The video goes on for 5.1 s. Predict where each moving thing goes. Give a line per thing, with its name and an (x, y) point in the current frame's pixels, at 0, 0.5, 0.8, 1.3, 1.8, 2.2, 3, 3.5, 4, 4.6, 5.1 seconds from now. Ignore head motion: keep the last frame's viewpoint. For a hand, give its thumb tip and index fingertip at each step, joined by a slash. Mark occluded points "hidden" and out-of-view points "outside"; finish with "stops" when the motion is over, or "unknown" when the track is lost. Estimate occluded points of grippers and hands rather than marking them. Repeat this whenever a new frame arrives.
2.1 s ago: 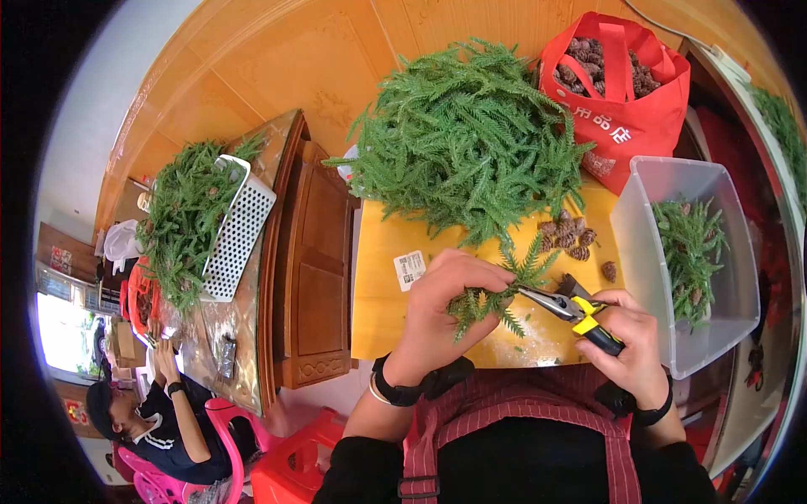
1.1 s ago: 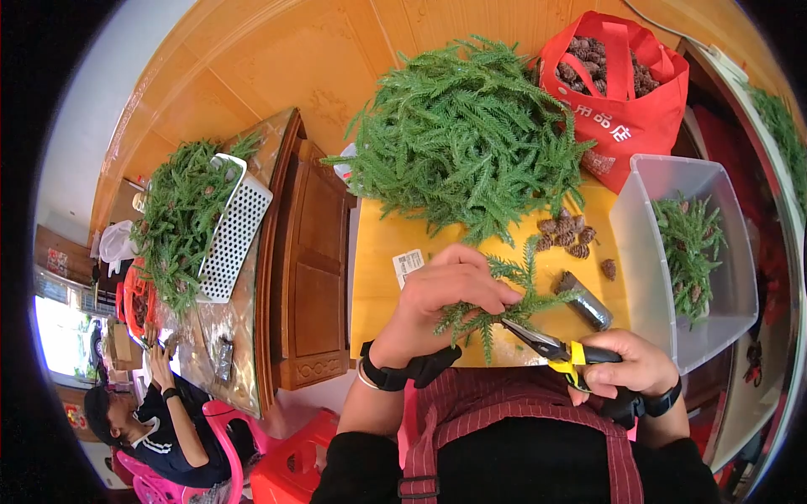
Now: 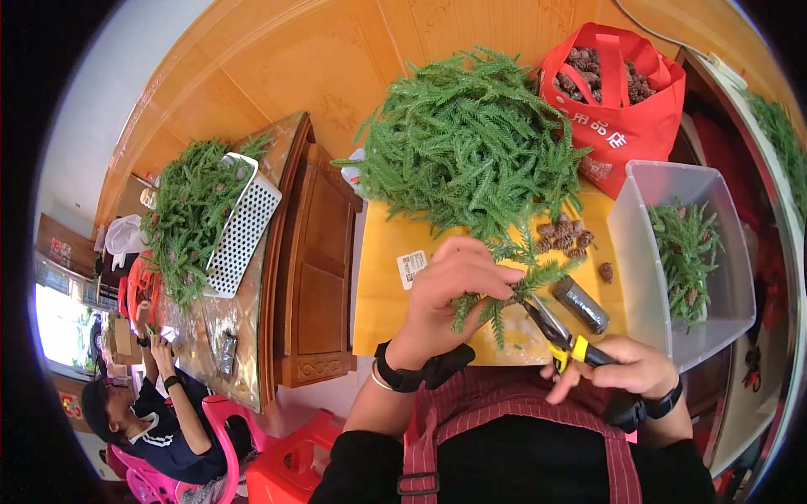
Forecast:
yellow and black needle-nose pliers: (566, 344) (583, 346) (570, 341) (573, 301) (573, 300) (571, 300) (566, 304) (562, 304) (560, 307) (561, 305) (568, 310)
green fir sprig with a pine cone: (511, 286) (522, 289) (505, 265) (509, 277) (509, 284) (506, 286) (503, 289) (501, 287) (503, 285) (505, 277) (516, 272)
left hand: (499, 298)/(504, 297) (510, 292)/(513, 290) (502, 281)/(492, 262) (502, 287)/(507, 277) (502, 293)/(508, 277) (505, 296)/(506, 278) (505, 304)/(505, 289) (506, 302)/(502, 284) (508, 296)/(505, 281) (505, 284)/(502, 273) (517, 283)/(513, 271)
right hand: (591, 375)/(562, 391) (630, 353)/(600, 408) (588, 391)/(568, 383) (576, 349)/(581, 321) (578, 337)/(589, 313) (578, 336)/(588, 312) (577, 337)/(584, 315) (571, 338)/(580, 318) (561, 355)/(566, 331) (563, 344)/(575, 325) (573, 352)/(572, 348)

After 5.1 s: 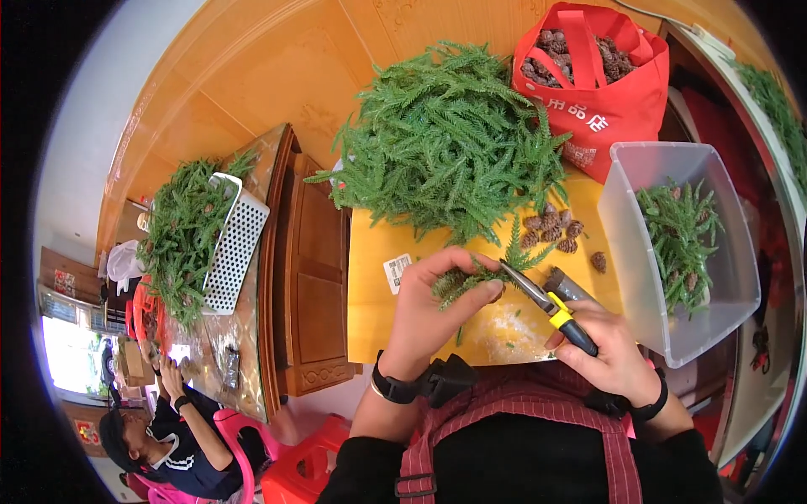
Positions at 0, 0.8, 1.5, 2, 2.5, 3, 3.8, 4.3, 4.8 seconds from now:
yellow and black needle-nose pliers: (554, 307) (555, 299) (559, 310) (546, 328) (546, 331) (546, 335) (561, 310) (553, 305) (554, 299)
green fir sprig with a pine cone: (492, 273) (491, 271) (482, 312) (473, 329) (477, 337) (476, 340) (478, 280) (486, 276) (488, 272)
left hand: (493, 285)/(488, 273) (488, 282)/(479, 264) (478, 321)/(471, 300) (470, 346)/(470, 322) (475, 352)/(476, 330) (474, 353)/(475, 334) (475, 294)/(467, 283) (475, 296)/(481, 282) (488, 291)/(482, 283)
right hand: (559, 352)/(560, 347) (558, 344)/(568, 315) (559, 355)/(575, 327) (557, 353)/(570, 330) (559, 352)/(572, 331) (561, 352)/(575, 335) (555, 354)/(568, 329) (550, 345)/(567, 319) (550, 339)/(566, 314)

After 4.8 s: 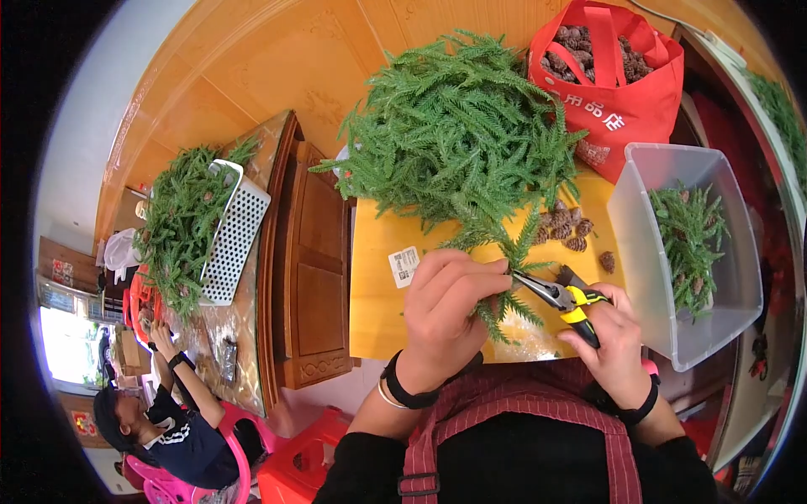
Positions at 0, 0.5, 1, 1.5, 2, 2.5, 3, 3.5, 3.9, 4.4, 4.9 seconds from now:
green fir sprig with a pine cone: (504, 270) (506, 277) (510, 285) (510, 287) (503, 266) (503, 266) (500, 270) (500, 270) (495, 258) (494, 259) (497, 272)
left hand: (502, 289)/(499, 281) (499, 292)/(501, 275) (511, 299)/(508, 277) (515, 299)/(508, 280) (488, 286)/(494, 268) (484, 285)/(497, 268) (494, 285)/(488, 267) (504, 288)/(494, 268) (476, 284)/(495, 265) (482, 273)/(485, 261) (498, 284)/(497, 261)
right hand: (560, 339)/(577, 314) (560, 344)/(577, 316) (567, 348)/(572, 330) (565, 346)/(585, 330) (565, 344)/(579, 317) (566, 339)/(580, 313) (561, 343)/(575, 316) (565, 340)/(579, 317) (554, 341)/(570, 314) (557, 343)/(565, 328) (557, 347)/(561, 329)

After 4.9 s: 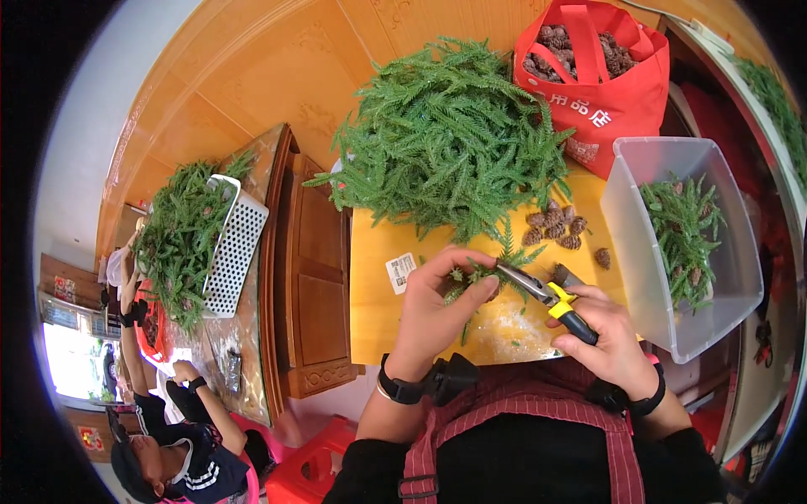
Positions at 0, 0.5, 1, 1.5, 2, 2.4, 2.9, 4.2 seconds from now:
yellow and black needle-nose pliers: (552, 297) (550, 294) (552, 294) (555, 291) (557, 296) (549, 310) (544, 319) (553, 298)
green fir sprig with a pine cone: (489, 273) (490, 281) (491, 281) (494, 280) (493, 296) (483, 316) (478, 323) (483, 285)
left hand: (491, 285)/(489, 262) (490, 284)/(490, 270) (492, 285)/(492, 270) (496, 285)/(493, 270) (490, 295)/(484, 274) (480, 317)/(477, 300) (474, 326)/(472, 310) (485, 297)/(475, 284)
right hand: (553, 345)/(557, 327) (553, 342)/(562, 325) (552, 338)/(577, 323) (553, 336)/(574, 319) (563, 341)/(576, 310) (562, 336)/(579, 317) (557, 349)/(570, 322) (560, 337)/(575, 313)

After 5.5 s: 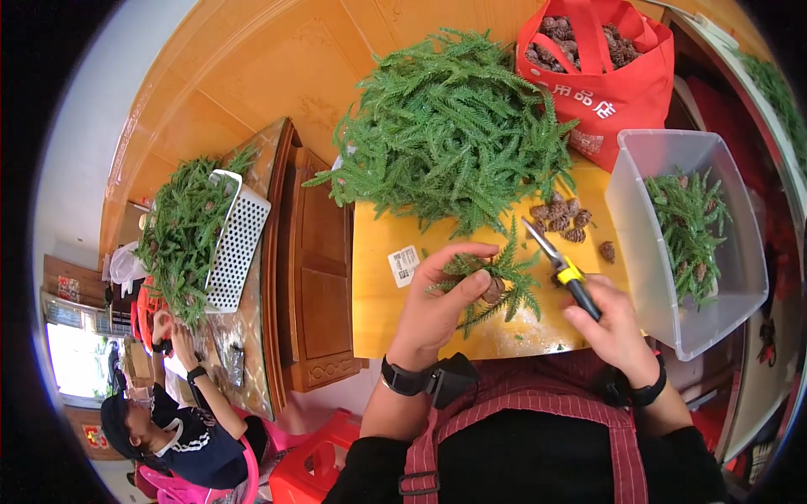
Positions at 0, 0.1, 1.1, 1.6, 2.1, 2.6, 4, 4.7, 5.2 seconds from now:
yellow and black needle-nose pliers: (564, 267) (553, 279) (529, 301) (524, 287) (540, 303) stops
green fir sprig with a pine cone: (492, 277) (489, 274) (705, 219) stops
plain green fir sprig: (439, 256) (439, 256) (439, 256) (453, 271) (506, 274) (525, 266) (528, 261) stops
left hand: (487, 279)/(487, 251) (481, 272)/(484, 244) (539, 281)/(532, 230) (475, 310)/(467, 297) (489, 288)/(479, 264) (492, 248)/(506, 232) (510, 263)/(509, 234) (512, 257)/(511, 232) (508, 258)/(503, 237)
right hand: (567, 314)/(574, 310) (560, 317)/(572, 309) (719, 266)/(743, 232) (544, 333)/(541, 308) (538, 288)/(535, 253) (542, 265)/(541, 235) (539, 270)/(534, 241) (532, 287)/(548, 233) (543, 273)/(545, 255)

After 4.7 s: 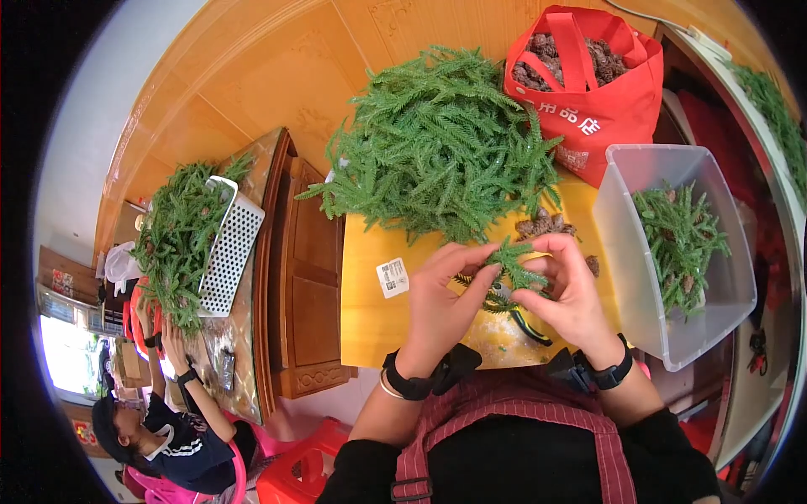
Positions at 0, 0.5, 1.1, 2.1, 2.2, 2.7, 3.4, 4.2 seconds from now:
left hand: (495, 270)/(495, 246) (492, 270)/(488, 250) (476, 266)/(467, 249) (502, 292)/(502, 265) (500, 294)/(499, 265) (500, 285)/(496, 257) (460, 264)/(449, 254) (484, 285)/(469, 269)
right hand: (515, 299)/(531, 247) (526, 286)/(528, 269) (529, 276)/(543, 257) (531, 262)/(534, 254) (532, 262)/(534, 254) (536, 257)/(539, 248) (550, 280)/(549, 242) (538, 267)/(544, 262)

